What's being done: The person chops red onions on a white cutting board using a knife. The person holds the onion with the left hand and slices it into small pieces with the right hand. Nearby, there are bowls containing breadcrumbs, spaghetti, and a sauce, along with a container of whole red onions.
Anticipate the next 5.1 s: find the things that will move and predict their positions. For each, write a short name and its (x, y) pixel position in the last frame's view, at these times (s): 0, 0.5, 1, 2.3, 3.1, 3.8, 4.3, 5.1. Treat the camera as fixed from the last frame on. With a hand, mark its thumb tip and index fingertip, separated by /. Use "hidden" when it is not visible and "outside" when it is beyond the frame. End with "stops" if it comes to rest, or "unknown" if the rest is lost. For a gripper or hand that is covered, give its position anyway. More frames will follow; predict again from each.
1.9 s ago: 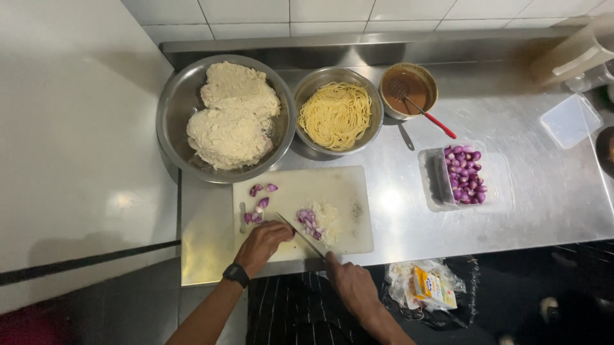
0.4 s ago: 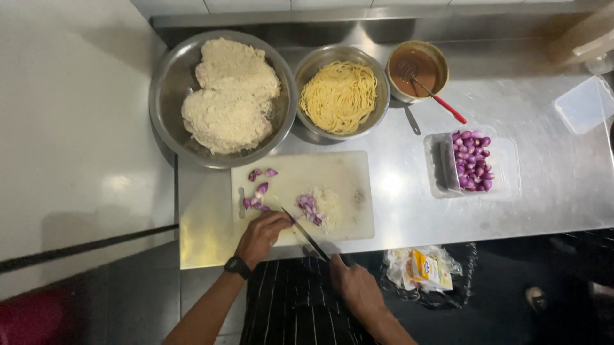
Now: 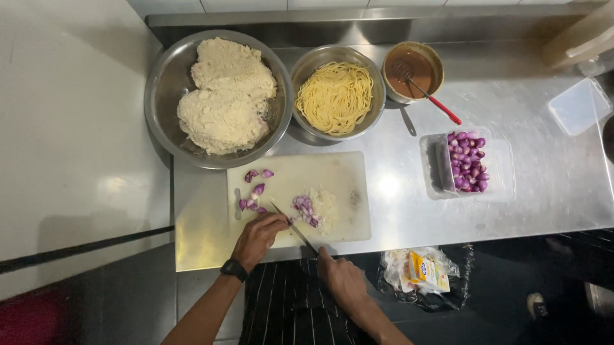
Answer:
kitchen knife with white handle: (306, 241) (310, 246) (310, 247) (305, 238) (311, 241) (307, 239) (306, 240) (363, 256)
left hand: (275, 230)/(288, 227) (276, 228)/(288, 227) (282, 228)/(287, 233) (283, 227)/(288, 227) (286, 231)/(291, 225) (280, 227)/(289, 222) (283, 226)/(288, 223) (297, 231)/(309, 214)
right hand: (322, 266)/(323, 254) (325, 267)/(325, 259) (326, 271)/(327, 262) (320, 260)/(322, 256) (324, 266)/(326, 259) (320, 260)/(324, 257) (314, 260)/(318, 261) (389, 279)/(384, 269)

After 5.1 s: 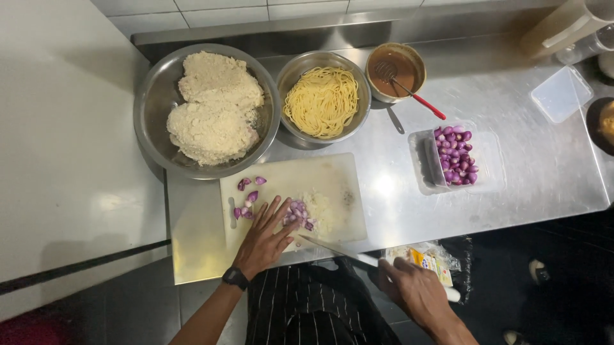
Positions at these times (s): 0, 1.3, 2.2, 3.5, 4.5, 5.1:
kitchen knife with white handle: (360, 257) (317, 242) (304, 233) (301, 234) (295, 228) (302, 231)
small peeled red onion: (260, 180) (260, 180) (260, 180) (260, 180) (260, 180) (273, 193)
left hand: (292, 236)/(302, 219) (277, 233)/(291, 223) (281, 234)/(293, 225) (276, 233)/(288, 226) (282, 234)/(295, 226) (277, 198)/(276, 191)
right hand: (387, 278)/(381, 268) (338, 266)/(337, 256) (323, 255)/(321, 245) (304, 264)/(311, 237) (320, 252)/(308, 228) (319, 254)/(316, 244)

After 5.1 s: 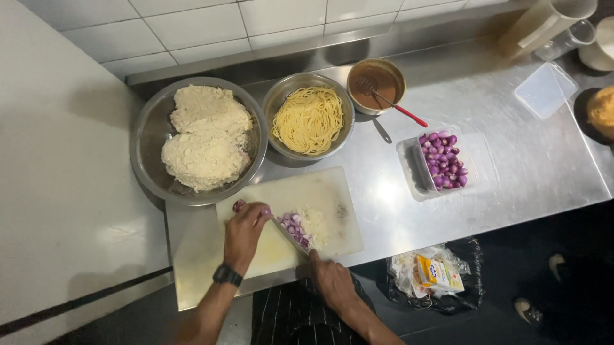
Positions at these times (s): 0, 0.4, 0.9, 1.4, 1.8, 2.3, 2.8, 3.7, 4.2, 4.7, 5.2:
kitchen knife with white handle: (300, 246) (298, 245) (302, 246) (291, 239) (294, 240) (290, 239) (288, 238) (287, 240) (286, 239) (289, 242) (291, 241)
small peeled red onion: (266, 212) (263, 252) (278, 245) (285, 245) stops
left hand: (271, 217)/(269, 209) (258, 259)/(264, 250) (276, 254)/(282, 251) (284, 248)/(290, 251) (283, 247)/(285, 254) (278, 250)/(287, 249) stops
right hand: (318, 268)/(314, 258) (320, 269)/(314, 255) (324, 271)/(316, 252) (309, 274)/(304, 242) (314, 262)/(310, 242) (309, 261)/(305, 242) (310, 260)/(300, 235) (304, 262)/(300, 247) (307, 262)/(297, 237) (308, 264)/(300, 241) (307, 267)/(302, 244)

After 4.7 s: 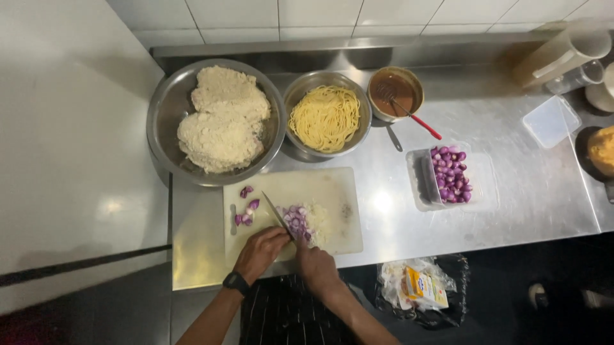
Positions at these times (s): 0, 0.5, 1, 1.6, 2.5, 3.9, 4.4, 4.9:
kitchen knife with white handle: (290, 233) (292, 232) (288, 229) (290, 228) (287, 226) (301, 236) (322, 262) (307, 246)
left hand: (285, 241)/(289, 238) (282, 242)/(287, 235) (281, 241)/(288, 235) (286, 240)/(292, 236) (280, 243)/(288, 234) (308, 260)/(313, 246) (274, 216)/(280, 203) (251, 206)/(257, 202)
right hand: (306, 257)/(301, 234) (306, 260)/(302, 236) (300, 249)/(297, 238) (307, 245)/(302, 234) (300, 248)/(298, 234) (332, 262)/(325, 248) (347, 285)/(339, 268) (324, 270)/(328, 268)

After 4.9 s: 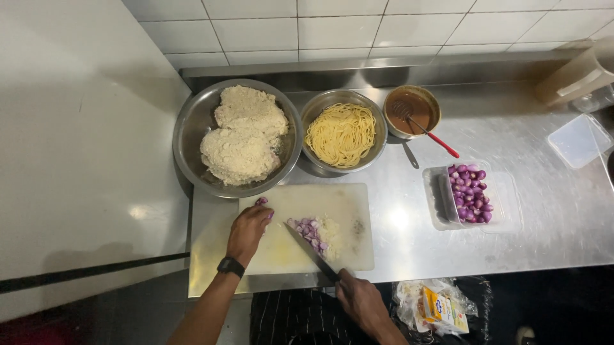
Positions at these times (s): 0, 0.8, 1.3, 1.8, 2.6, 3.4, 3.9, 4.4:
kitchen knife with white handle: (320, 262) (310, 248) (301, 240) (305, 241) (305, 245) (305, 246) (299, 237) (298, 237)
small peeled red onion: (269, 216) (298, 244) stops
left hand: (267, 220)/(272, 216) (288, 250)/(299, 253) (290, 251)/(294, 256) (290, 247)/(298, 253) (290, 250)/(295, 255) (294, 246)/(300, 251) (291, 250)/(299, 249) (288, 250)/(297, 250)
right hand: (337, 287)/(341, 285) (334, 276)/(325, 255) (327, 267)/(315, 243) (322, 267)/(316, 245) (325, 267)/(318, 249) (327, 272)/(313, 242) (317, 264)/(307, 236) (317, 267)/(311, 240)

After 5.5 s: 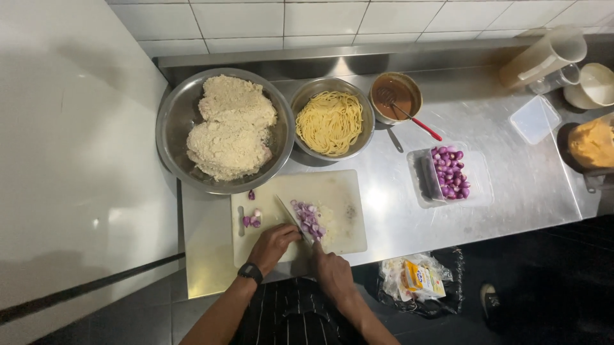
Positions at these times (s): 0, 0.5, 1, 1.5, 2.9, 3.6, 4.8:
small dark red onion: (251, 195) (251, 195) (251, 195) (251, 195) (251, 195) (276, 208) (294, 230)
left hand: (283, 240)/(300, 236) (286, 241)/(299, 232) (291, 240)/(298, 233) (284, 240)/(297, 234) (289, 240)/(296, 234) (273, 218)/(278, 210) (276, 236)/(294, 234)
right hand: (319, 261)/(316, 240) (313, 258)/(314, 239) (306, 262)/(317, 244) (311, 255)/(312, 239) (311, 255)/(309, 237) (314, 257)/(311, 244) (314, 263)/(311, 252)

